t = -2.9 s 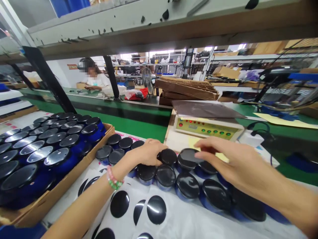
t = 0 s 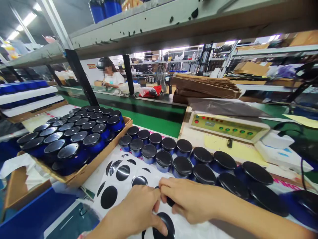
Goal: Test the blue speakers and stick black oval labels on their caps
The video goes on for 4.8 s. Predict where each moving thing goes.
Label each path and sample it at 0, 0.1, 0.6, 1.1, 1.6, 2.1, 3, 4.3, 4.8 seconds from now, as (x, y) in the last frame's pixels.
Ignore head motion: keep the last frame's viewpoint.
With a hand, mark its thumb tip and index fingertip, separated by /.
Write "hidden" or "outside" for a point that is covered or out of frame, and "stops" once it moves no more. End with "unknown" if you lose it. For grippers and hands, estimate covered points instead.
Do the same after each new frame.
black oval label: (169, 199) (169, 199) (177, 195) (175, 179) (164, 161) (164, 162) (163, 161) (165, 159) (165, 159)
black oval label: (164, 226) (164, 226) (164, 226) (164, 226) (164, 226) (164, 226) (164, 226) hidden (172, 198)
white label backing sheet: (186, 227) (187, 227) (201, 209) (188, 207) (173, 193) (173, 193) (173, 193) (197, 235) (199, 222)
left hand: outside/(156, 213) (167, 238)/(156, 214) (150, 223)/(158, 190) (162, 215)/(165, 174) (165, 174)/(163, 153) (166, 171)/(163, 152) (166, 172)/(163, 153) outside/(183, 234) unknown
right hand: (178, 213)/(167, 208) (177, 210)/(166, 206) (173, 227)/(160, 215) (182, 179)/(187, 186) (169, 151)/(173, 158) (168, 152)/(172, 159) (169, 154)/(170, 159) (183, 200)/(184, 203) (181, 213)/(181, 212)

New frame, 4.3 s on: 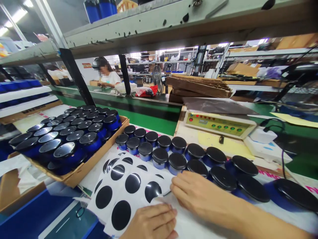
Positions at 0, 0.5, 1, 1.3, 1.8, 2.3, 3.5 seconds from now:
black oval label: hidden (168, 193) (187, 135) (172, 128) (169, 143) (167, 145) (165, 145)
white label backing sheet: (191, 224) (193, 213) (194, 203) (173, 188) stops
right hand: (178, 192)/(178, 195) (176, 204)/(175, 204) (190, 137)/(183, 137) (178, 126)/(175, 126) (168, 129)/(171, 135) (167, 132)/(170, 138) (167, 139)/(168, 141)

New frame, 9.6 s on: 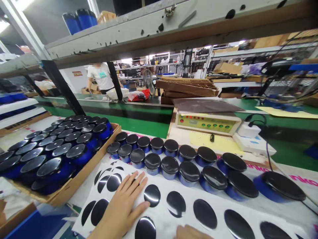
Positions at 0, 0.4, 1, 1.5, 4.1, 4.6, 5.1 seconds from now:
black oval label: hidden hidden (139, 147) (138, 156) stops
black oval label: hidden hidden hidden hidden (162, 148) (144, 141) (144, 142)
white sheet of black oval labels: (189, 209) (130, 190) stops
left hand: (145, 202)/(149, 179) (136, 179)/(138, 164) (141, 167)/(136, 149) (141, 166)/(136, 149) (135, 151)/(138, 140) (140, 149)/(144, 136) (141, 149)/(144, 138)

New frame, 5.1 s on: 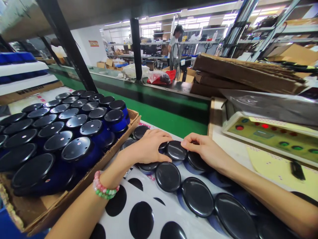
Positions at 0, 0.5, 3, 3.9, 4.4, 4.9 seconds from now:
black oval label: hidden hidden (211, 214) (143, 160) stops
left hand: (171, 162)/(176, 143) (171, 162)/(176, 144) (140, 177)/(141, 152) (152, 177)/(145, 151) stops
right hand: (181, 142)/(185, 147) (182, 142)/(188, 148) (218, 195)/(206, 180) (150, 146)/(155, 155) (151, 149)/(155, 155) (152, 149)/(156, 155)

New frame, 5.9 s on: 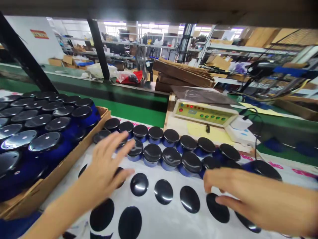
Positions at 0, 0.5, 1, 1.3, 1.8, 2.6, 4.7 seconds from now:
black oval label: hidden hidden (146, 127) (121, 113) (121, 122) (122, 124) (124, 126)
white sheet of black oval labels: (166, 209) (149, 189) (128, 183) (128, 183) (128, 183) (128, 183) (158, 196)
left hand: (133, 170)/(138, 147) (159, 213)/(169, 194) (126, 139)/(127, 128) (129, 132)/(121, 116) (126, 133)/(123, 120) (126, 133)/(123, 120) (132, 205)/(142, 189)

